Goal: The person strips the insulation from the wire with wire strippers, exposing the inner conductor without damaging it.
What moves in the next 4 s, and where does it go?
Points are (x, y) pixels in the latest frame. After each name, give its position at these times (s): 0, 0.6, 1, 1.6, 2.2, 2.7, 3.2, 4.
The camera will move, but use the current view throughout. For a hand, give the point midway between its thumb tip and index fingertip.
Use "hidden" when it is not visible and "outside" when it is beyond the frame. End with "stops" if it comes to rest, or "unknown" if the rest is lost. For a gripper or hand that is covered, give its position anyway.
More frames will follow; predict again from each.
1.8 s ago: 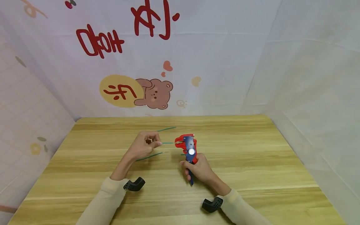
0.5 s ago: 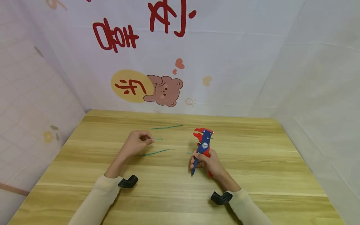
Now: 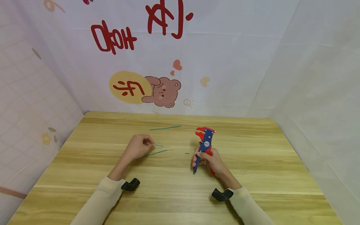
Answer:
green wire: (165, 128) (165, 128) (165, 128) (167, 129) (166, 133) (165, 136) (168, 138) (174, 139)
left hand: (153, 147) (155, 148) (160, 136) (165, 130) (162, 135) (162, 138) (166, 141) (174, 142)

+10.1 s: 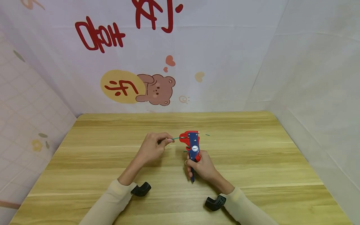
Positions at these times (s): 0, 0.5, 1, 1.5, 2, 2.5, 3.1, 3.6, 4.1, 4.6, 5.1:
red and blue wire stripper: (194, 148) (194, 149) (194, 149) (194, 149) (194, 149) (194, 149) (193, 149) (193, 149) (203, 145) (200, 146) (199, 145)
green wire: (173, 139) (173, 139) (173, 139) (172, 139) (171, 139) (171, 140) (171, 140) (170, 140) (157, 135) (144, 131) (148, 132)
right hand: (186, 163) (185, 163) (185, 163) (185, 162) (185, 163) (184, 163) (184, 164) (184, 163) (191, 157) stops

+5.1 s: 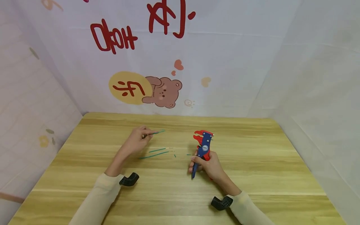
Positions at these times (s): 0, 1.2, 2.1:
red and blue wire stripper: (204, 148) (211, 150) (216, 158)
green wire: (154, 133) (157, 145) (158, 145)
left hand: (154, 135) (154, 146) (155, 146)
right hand: (193, 159) (206, 162) (218, 172)

